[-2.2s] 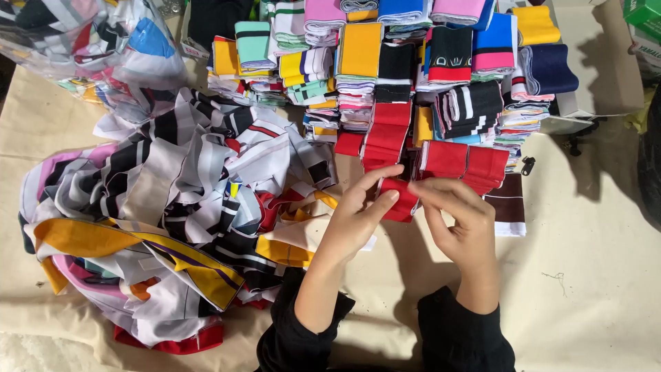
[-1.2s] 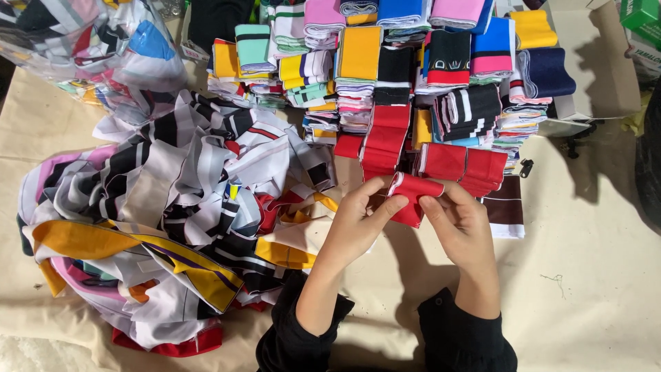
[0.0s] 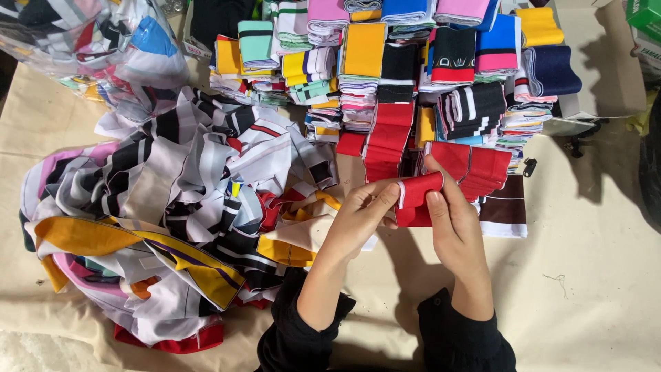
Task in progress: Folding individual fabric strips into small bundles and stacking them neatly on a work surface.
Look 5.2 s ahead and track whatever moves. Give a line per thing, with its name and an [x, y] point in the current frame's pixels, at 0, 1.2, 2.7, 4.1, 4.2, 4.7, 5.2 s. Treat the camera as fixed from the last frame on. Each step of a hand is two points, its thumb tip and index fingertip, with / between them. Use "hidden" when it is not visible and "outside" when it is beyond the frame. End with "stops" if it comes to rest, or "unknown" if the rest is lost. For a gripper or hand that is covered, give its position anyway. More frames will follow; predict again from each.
red fabric strip with white edging: [418, 196] [412, 195] [402, 185] [434, 186] [451, 178] [499, 160] [498, 160]
left hand: [397, 185]/[408, 182] [393, 187]/[400, 178] [401, 187]/[398, 175] [419, 191]/[418, 184] [409, 190]/[412, 179] [399, 183]/[409, 174] [400, 183]/[407, 171]
right hand: [437, 194]/[431, 160] [430, 197]/[425, 183] [416, 194]/[422, 171] [451, 186]/[463, 173] [471, 181]/[482, 171] [519, 159]/[523, 151] [501, 168]/[522, 147]

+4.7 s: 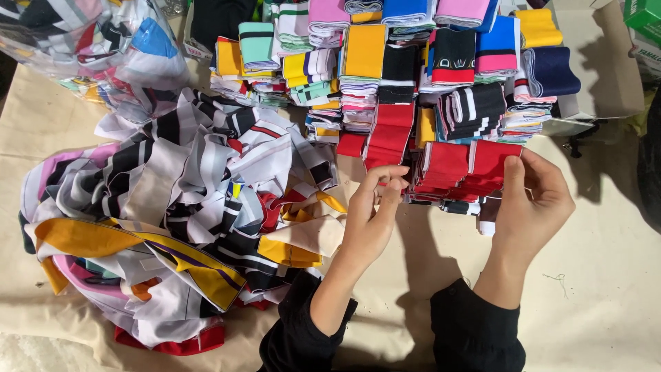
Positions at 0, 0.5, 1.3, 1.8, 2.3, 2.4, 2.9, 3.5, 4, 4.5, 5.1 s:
red fabric strip with pale backing: [272, 210] [272, 210] [272, 210] [272, 210] [284, 198] [284, 198] [351, 204] [407, 213] [380, 229] [379, 208] [391, 209]
left hand: [396, 182]/[407, 173] [397, 182]/[404, 170] [397, 181]/[403, 169] [323, 196]/[313, 185] [286, 216]/[264, 210] [280, 217]/[259, 204] [361, 209]/[354, 185] [361, 222]/[364, 197] [383, 232]/[393, 223] [321, 210]/[322, 212] [341, 209]/[348, 184]
right hand: [515, 158]/[519, 150] [497, 167]/[518, 146] [496, 176]/[503, 147] [452, 209]/[439, 206] [439, 213]/[429, 205] [443, 213]/[430, 206] [429, 217]/[418, 211] [473, 205]/[464, 218] [386, 239]/[398, 236] [440, 207]/[452, 200] [425, 219]/[431, 213]

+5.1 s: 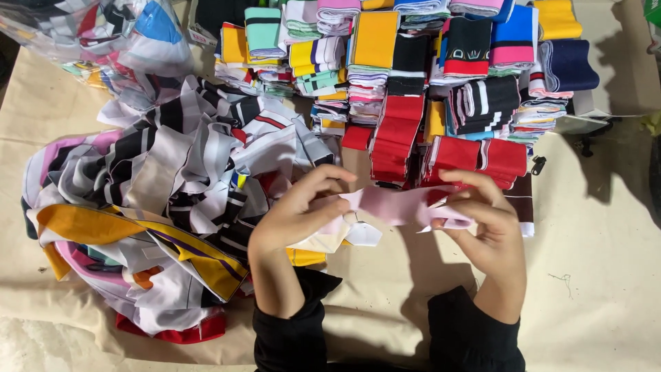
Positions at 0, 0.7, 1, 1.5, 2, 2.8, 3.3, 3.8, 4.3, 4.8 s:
red fabric strip with pale backing: [401, 206] [399, 210] [395, 209] [382, 204] [386, 201] [396, 202] [401, 202] [412, 221] [435, 249] [411, 238]
left hand: [347, 204]/[355, 178] [352, 192]/[360, 187] [364, 217]/[372, 191] [375, 208]/[377, 169] [378, 216]/[392, 170] [394, 206]/[394, 156] [393, 209]/[405, 167] [424, 248]/[427, 228] [424, 309]/[438, 317] [419, 206]/[413, 188]
right hand: [432, 216]/[439, 211] [429, 228]/[450, 193] [437, 224]/[439, 211] [402, 218]/[404, 204] [400, 205]/[407, 177] [407, 201]/[415, 170] [402, 201]/[410, 185] [435, 219]/[441, 216] [485, 190]/[492, 191] [436, 196]/[443, 191]

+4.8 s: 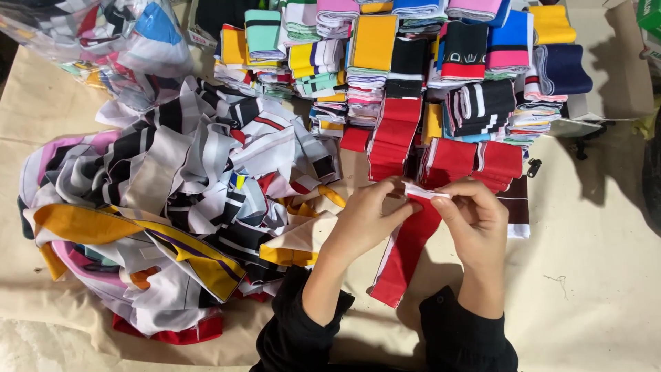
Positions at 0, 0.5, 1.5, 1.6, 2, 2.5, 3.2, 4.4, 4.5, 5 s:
red fabric strip with pale backing: [409, 240] [409, 241] [397, 240] [396, 241] [388, 237] [391, 237] [393, 238] [382, 220] [382, 220] [388, 219]
left hand: [416, 209]/[411, 191] [417, 198]/[420, 198] [385, 182]/[391, 183] [386, 180]/[391, 184] [384, 187]/[387, 178] [389, 192]/[394, 181] [389, 200]/[394, 187] [383, 185]/[390, 172] [385, 188]/[393, 173] [395, 202]/[395, 166]
right hand: [433, 199]/[440, 194] [445, 196]/[450, 192] [409, 207]/[405, 205] [405, 207]/[401, 205] [406, 211]/[406, 188] [403, 207]/[407, 191] [416, 206]/[411, 204] [420, 195]/[413, 165] [409, 197]/[406, 169] [410, 200]/[412, 189]

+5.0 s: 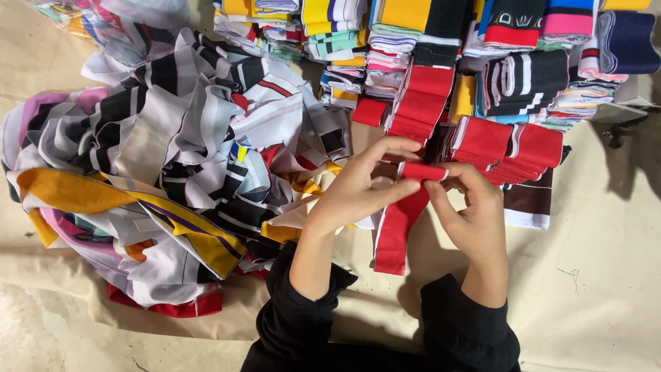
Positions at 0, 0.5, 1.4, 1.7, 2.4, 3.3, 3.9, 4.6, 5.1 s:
red fabric strip with pale backing: [405, 203] [400, 202] [399, 200] [400, 198] [400, 193] [401, 190] [402, 189] [404, 180] [409, 178]
left hand: [419, 186]/[420, 145] [402, 180]/[415, 164] [393, 176]/[411, 172] [397, 171]/[416, 158] [404, 173]/[410, 161] [388, 157]/[413, 154] [407, 178]/[414, 149] [407, 177]/[411, 166] [404, 187]/[407, 183]
right hand: [430, 182]/[434, 171] [429, 189]/[428, 178] [436, 187]/[426, 164] [422, 190]/[427, 170] [420, 190]/[420, 172] [431, 181]/[424, 178] [420, 195]/[421, 167] [424, 182]/[424, 166] [423, 183]/[422, 167]

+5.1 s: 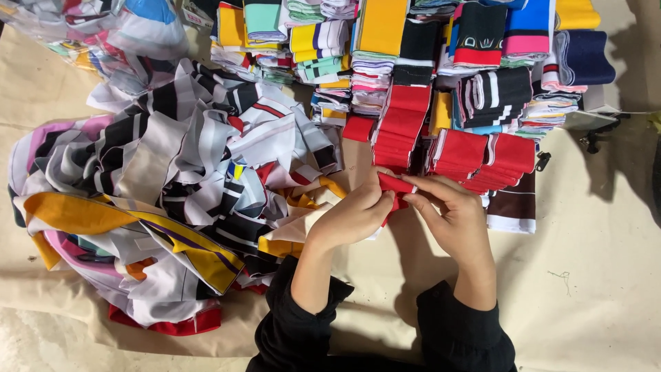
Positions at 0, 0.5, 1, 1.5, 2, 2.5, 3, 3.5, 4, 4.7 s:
red fabric strip with pale backing: [396, 190] [400, 197] [399, 205] [394, 191] [394, 200] [393, 197] [402, 196] [407, 194] [399, 194] [398, 192]
left hand: [391, 199]/[395, 195] [392, 197]/[396, 181] [382, 181]/[403, 181] [391, 191]/[397, 176] [391, 205]/[407, 191] [390, 201]/[400, 180] [400, 216]/[398, 168] [389, 170]/[404, 174] [398, 177]/[398, 149] [404, 189]/[409, 169]
right hand: [408, 195]/[406, 179] [414, 199]/[414, 185] [418, 197]/[411, 192] [414, 198]/[397, 176] [403, 199]/[393, 181] [404, 199]/[398, 158] [413, 204]/[410, 185] [429, 190]/[431, 183] [420, 196]/[414, 192] [412, 208]/[413, 182]

